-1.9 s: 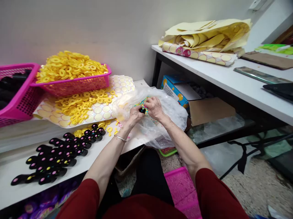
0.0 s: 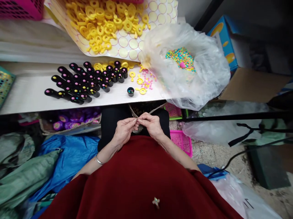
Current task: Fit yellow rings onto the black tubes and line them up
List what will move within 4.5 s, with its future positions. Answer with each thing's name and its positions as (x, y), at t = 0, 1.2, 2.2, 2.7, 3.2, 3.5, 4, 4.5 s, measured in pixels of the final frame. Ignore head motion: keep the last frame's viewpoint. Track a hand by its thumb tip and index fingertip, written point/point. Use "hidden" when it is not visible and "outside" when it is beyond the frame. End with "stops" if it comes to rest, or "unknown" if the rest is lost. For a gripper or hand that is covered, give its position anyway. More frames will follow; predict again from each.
left hand: (138, 120)/(139, 120) (132, 97)/(128, 91) (132, 95)/(133, 90) stops
right hand: (138, 119)/(138, 120) (134, 92)/(132, 95) (133, 89)/(132, 91) (133, 90)/(131, 91) (129, 89)/(129, 91) (128, 87)/(130, 89) (128, 86)/(131, 88) (130, 84)/(134, 87)

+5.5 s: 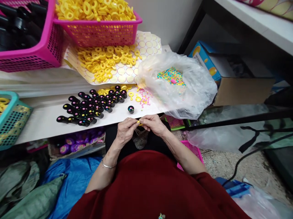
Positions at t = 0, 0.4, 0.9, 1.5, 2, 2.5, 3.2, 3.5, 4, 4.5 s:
black tube: (131, 109) (131, 109) (131, 109) (131, 108) (130, 108) (127, 114) (134, 139) (142, 140) (146, 131) (147, 132)
yellow ring with tab: (139, 123) (133, 111) (132, 108) (131, 108) (132, 108) (131, 109) (136, 133) (140, 136) (145, 130) (145, 131)
left hand: (139, 123)/(140, 122) (133, 110)/(131, 111) (132, 106)/(130, 108) (130, 104)/(131, 107) (131, 104)/(130, 107) (131, 113)/(131, 109) (137, 136)/(140, 130) (142, 137)/(145, 133) (145, 134)/(148, 129) (146, 135)/(146, 129)
right hand: (140, 120)/(139, 122) (132, 114)/(131, 113) (131, 109)/(130, 109) (130, 102)/(131, 107) (130, 102)/(132, 107) (132, 103)/(134, 108) (135, 122)/(135, 125) (142, 139)/(142, 132) (146, 135)/(144, 126) (146, 137)/(140, 130)

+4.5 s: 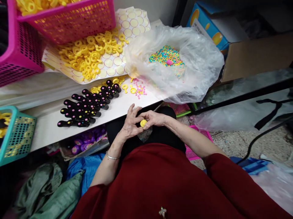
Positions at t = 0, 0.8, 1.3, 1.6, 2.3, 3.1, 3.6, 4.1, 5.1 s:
black tube: (144, 125) (141, 124) (145, 118) hidden hidden hidden hidden hidden hidden
yellow ring with tab: (143, 123) (142, 123) (146, 117) hidden hidden hidden hidden hidden hidden
black tube: (116, 93) (116, 93) (116, 93) (115, 94) (120, 97) (115, 97) stops
yellow ring with tab: (133, 91) (133, 91) (133, 91) (133, 91) hidden (132, 98) (130, 102) (134, 92) (118, 96)
left hand: (146, 127)/(145, 121) (143, 126)/(143, 122) (119, 104)/(120, 99) (117, 94)/(113, 90) (125, 99)/(121, 95) (128, 98)/(128, 98) (131, 102)/(130, 100) (130, 100)/(129, 98) (120, 102)/(118, 96)
right hand: (144, 130)/(138, 123) (140, 128)/(134, 122) (144, 121)/(144, 116) (143, 117)/(144, 117) (135, 87)/(132, 85) (129, 101)/(127, 95) (128, 105)/(127, 101) (129, 95)/(129, 93) (119, 97)/(116, 97)

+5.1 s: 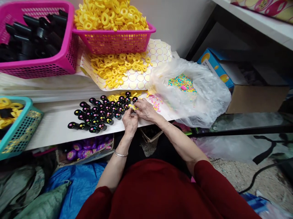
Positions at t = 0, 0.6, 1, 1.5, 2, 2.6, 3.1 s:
black tube: (134, 111) (136, 110) (138, 110) (137, 119) (158, 141) (160, 140) (156, 133)
yellow ring with tab: (134, 108) (135, 108) (136, 108) (136, 116) (154, 135) (157, 138) (155, 131)
left hand: (136, 114)/(134, 107) (134, 105)/(136, 108) (135, 105)/(136, 108) (145, 118)/(137, 111) (158, 141)/(156, 130) (162, 143)/(162, 140) (141, 108)/(140, 104)
right hand: (137, 109)/(134, 108) (136, 104)/(135, 106) (134, 102)/(137, 105) (138, 111)/(141, 113) (157, 130)/(154, 131) (158, 143)/(154, 134) (152, 133)/(152, 129)

